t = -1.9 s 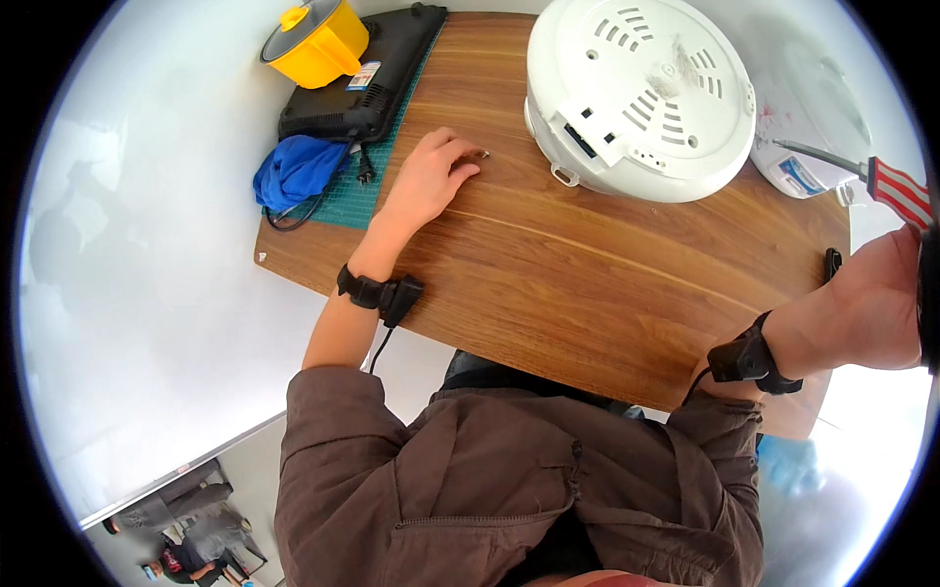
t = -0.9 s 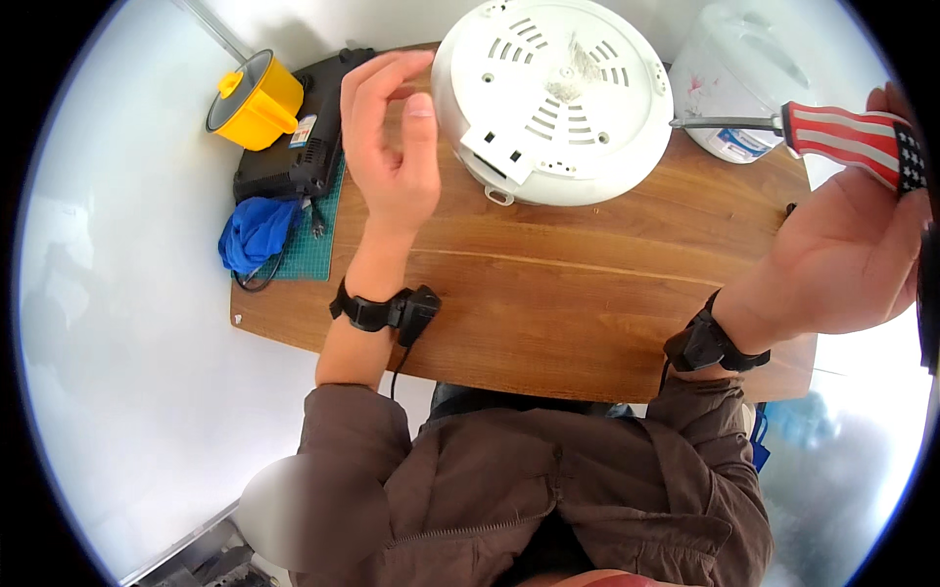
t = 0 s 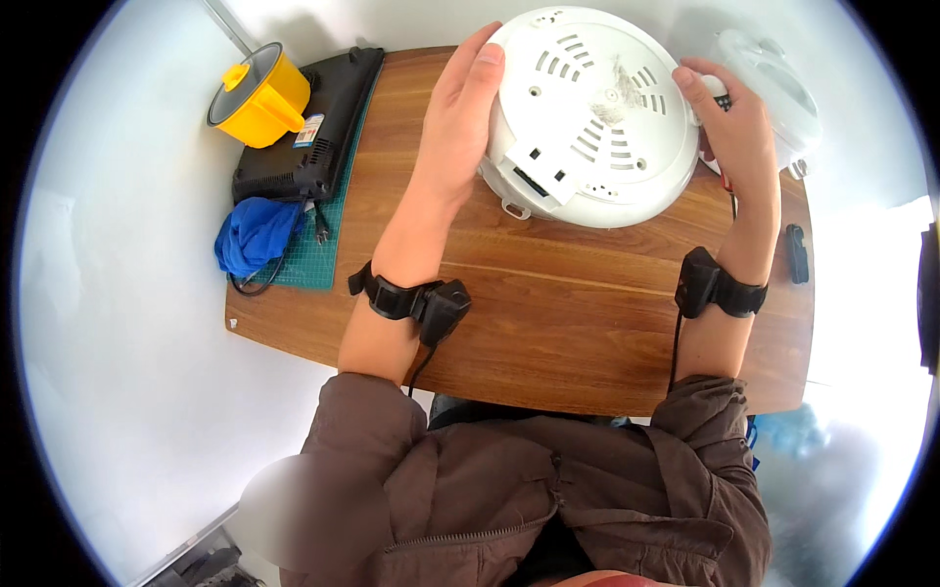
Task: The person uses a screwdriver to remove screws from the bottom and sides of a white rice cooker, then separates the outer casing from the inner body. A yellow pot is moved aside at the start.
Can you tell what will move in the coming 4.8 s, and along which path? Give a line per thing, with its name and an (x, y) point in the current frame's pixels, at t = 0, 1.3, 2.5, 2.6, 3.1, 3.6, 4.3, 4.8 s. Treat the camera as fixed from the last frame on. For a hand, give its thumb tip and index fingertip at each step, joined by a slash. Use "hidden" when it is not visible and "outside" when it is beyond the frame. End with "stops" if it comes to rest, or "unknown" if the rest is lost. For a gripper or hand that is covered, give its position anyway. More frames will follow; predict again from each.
white PEXIKCE rice cooker: (590, 117) (566, 129) (553, 133) (551, 133) (548, 131) (557, 135) stops
flag-patterned screwdriver: (727, 169) (682, 263) (663, 272) (669, 269) (656, 262) (649, 259) stops
left hand: (494, 50)/(508, 30) (543, 202)/(498, 132) (532, 198)/(439, 159) (527, 200)/(435, 158) (517, 197)/(430, 150) (520, 183)/(446, 151) (541, 199)/(462, 156) (534, 199)/(456, 160)
right hand: (675, 71)/(690, 68) (640, 227)/(668, 201) (644, 208)/(650, 207) (649, 200)/(654, 198) (630, 213)/(645, 182) (508, 26)/outside (509, 37)/(511, 33) (500, 39)/(502, 37)

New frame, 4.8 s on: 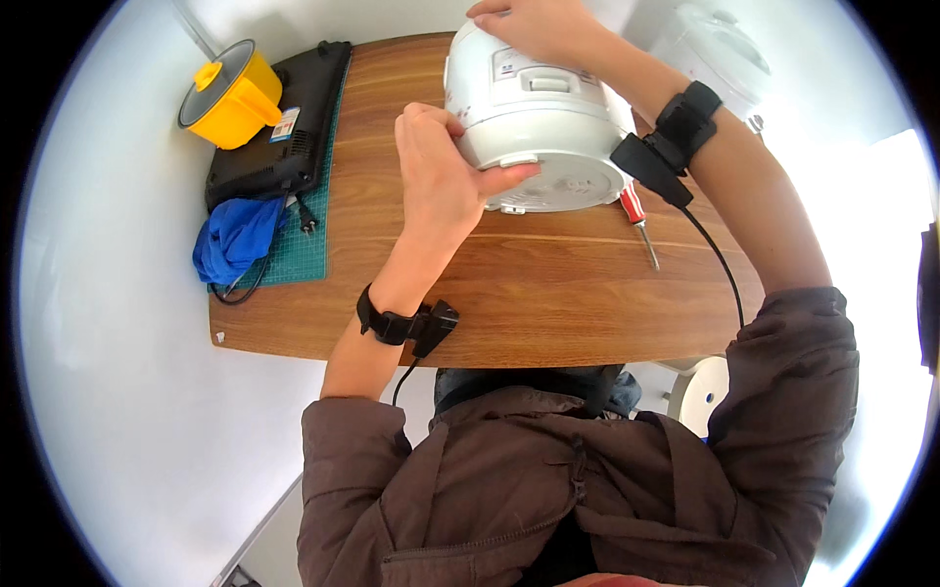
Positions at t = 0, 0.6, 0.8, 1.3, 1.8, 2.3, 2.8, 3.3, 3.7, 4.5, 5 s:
white PEXIKCE rice cooker: (536, 112) (512, 108) (508, 102) (539, 102) (535, 99) (525, 105) (519, 104) (496, 100) (487, 105) (506, 117) (514, 107)
left hand: (530, 166)/(457, 133) (462, 173)/(401, 143) (434, 163)/(406, 145) (519, 171)/(460, 116) (515, 112)/(495, 95) (490, 103)/(474, 98) (475, 101)/(463, 101) (402, 89)/(401, 91) (389, 102)/(384, 102) (482, 111)/(468, 102) (479, 137)/(454, 70)
right hand: (488, 20)/(485, 19) (567, 19)/(558, 14) (589, 33)/(575, 17) (576, 18)/(583, 3) (529, 3)/outside outside (494, 1)/outside (512, 16)/outside (526, 18)/(535, 3) (541, 17)/(537, 3) (572, 36)/(568, 15)

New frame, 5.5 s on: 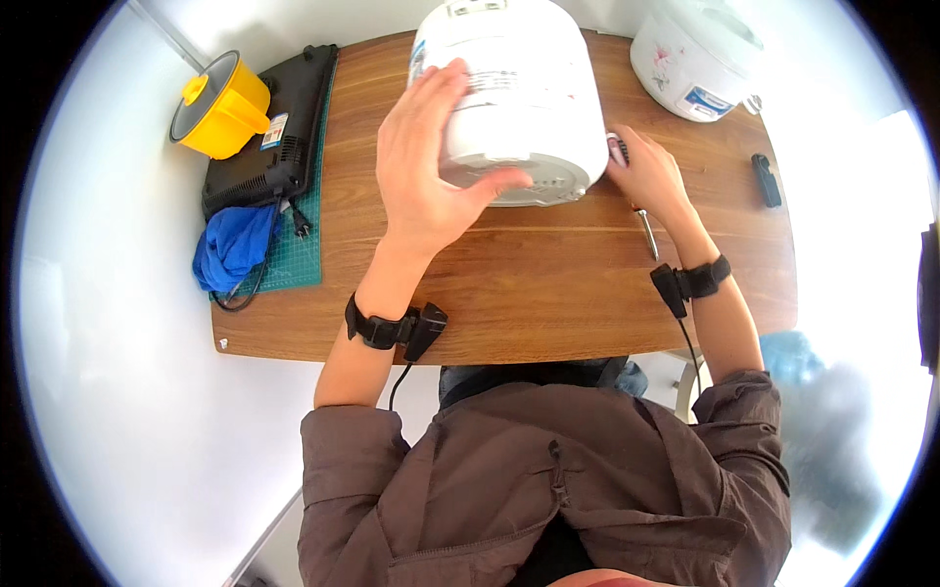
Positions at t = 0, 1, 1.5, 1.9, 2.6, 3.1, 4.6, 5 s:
white PEXIKCE rice cooker: (510, 100) (569, 92) (568, 95) (571, 87) (561, 95) (564, 101) (562, 98) (545, 100)
flag-patterned screwdriver: (634, 194) (719, 51) (712, 64) (654, 28) (634, 26) (627, 26) (573, 1) (688, 85)
left hand: (527, 168)/(469, 80) (559, 89)/(596, 84) (563, 111)/(594, 86) (563, 113)/(603, 101) (555, 46)/(574, 13) (590, 21)/(559, 1) (578, 22)/outside (547, 12)/outside

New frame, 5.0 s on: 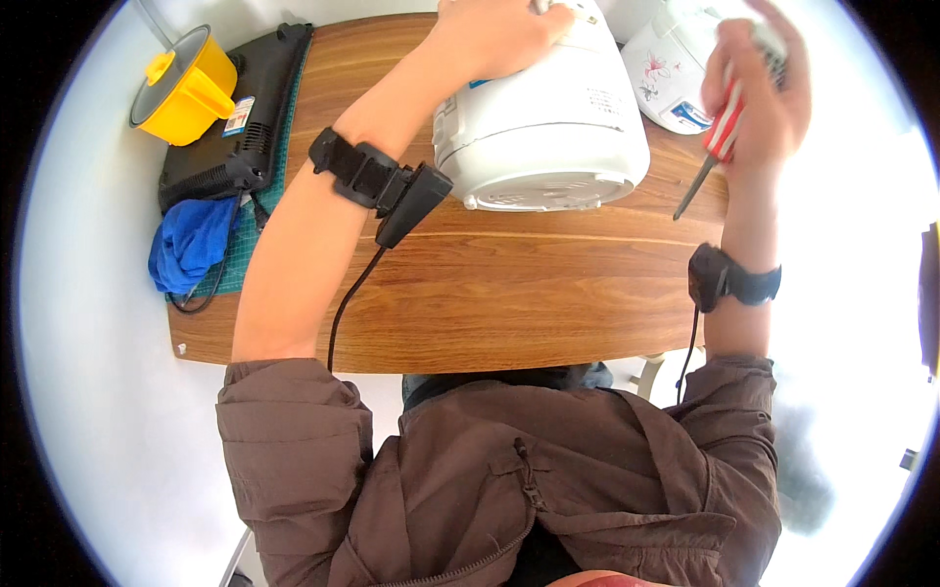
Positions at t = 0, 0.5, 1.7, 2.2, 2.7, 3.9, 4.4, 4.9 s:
white PEXIKCE rice cooker: (540, 103) (525, 102) (485, 113) (474, 104) (469, 113) (475, 114) (471, 113) (467, 118)
flag-patterned screwdriver: (726, 129) (642, 224) (622, 212) stops
left hand: (560, 12)/outside (489, 7)/outside (356, 45)/(396, 34) (344, 29)/(367, 10) (513, 11)/outside (492, 6)/(499, 10) (463, 1)/(477, 3) outside
right hand: (736, 40)/(736, 6) (615, 171)/(617, 151) (533, 188)/(599, 139) (551, 180)/(577, 171) (551, 164)/(568, 158) (549, 190)/(572, 176) (556, 126)/(577, 121) (554, 53)/(566, 72)

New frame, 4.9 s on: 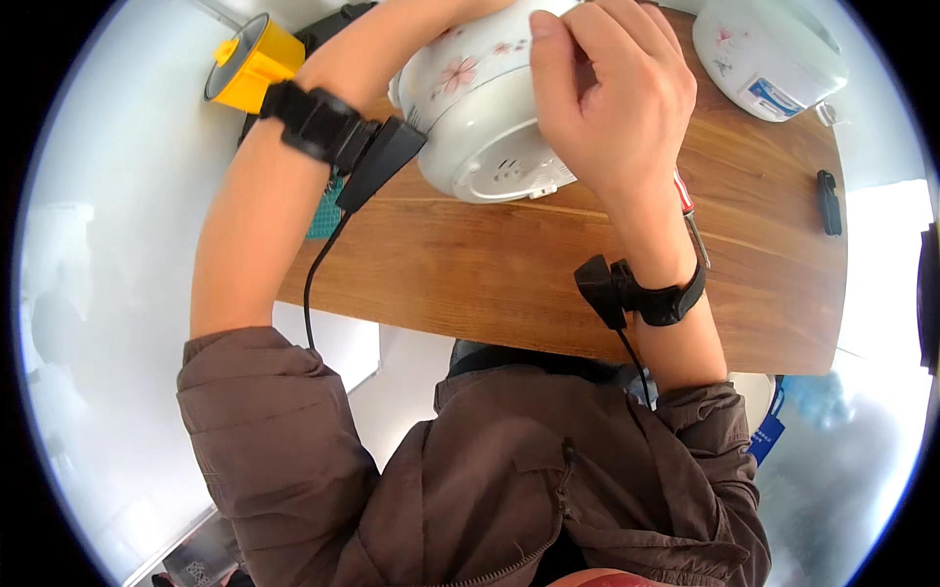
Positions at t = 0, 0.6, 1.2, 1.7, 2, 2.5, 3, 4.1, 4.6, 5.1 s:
white PEXIKCE rice cooker: (499, 91) (517, 102) (525, 99) (543, 93) (552, 80) (544, 88) (554, 92) (569, 79) (573, 79) (548, 42)
left hand: outside outside outside outside outside outside outside/(626, 4) outside (451, 73)/(491, 51) outside
right hand: (548, 14)/(568, 32) (590, 26)/(612, 65) (614, 31)/(627, 59) (644, 38)/(659, 67) (641, 33)/(648, 69) (583, 51)/(599, 67) (607, 44)/(625, 71) (651, 29)/(662, 65) (676, 10)/(669, 0) (667, 34)/(627, 24)

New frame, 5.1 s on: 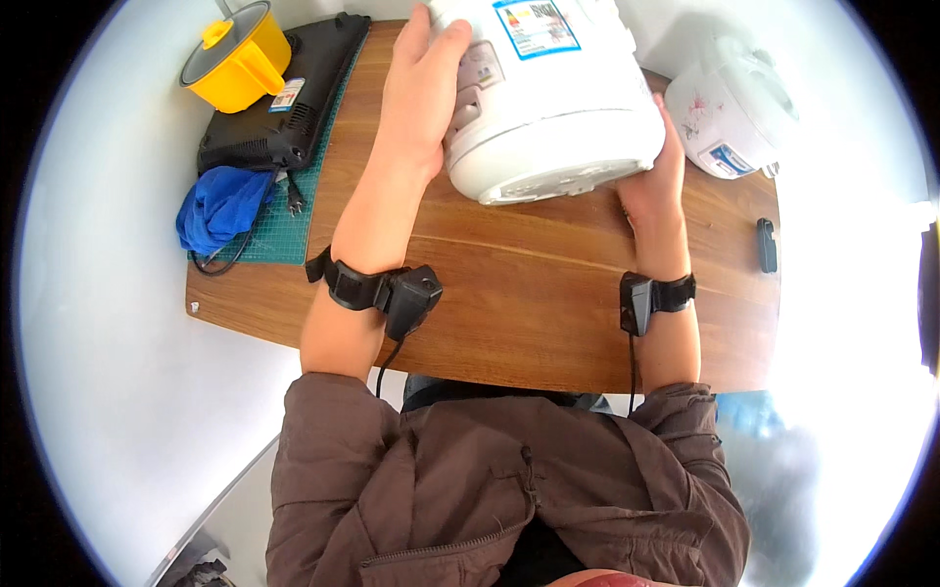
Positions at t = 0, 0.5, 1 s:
left hand: (461, 25)/(453, 4) (505, 53)/(495, 15) (550, 92)/(551, 65)
right hand: (656, 99)/(618, 83) (643, 107)/(620, 91) (666, 94)/(656, 57)

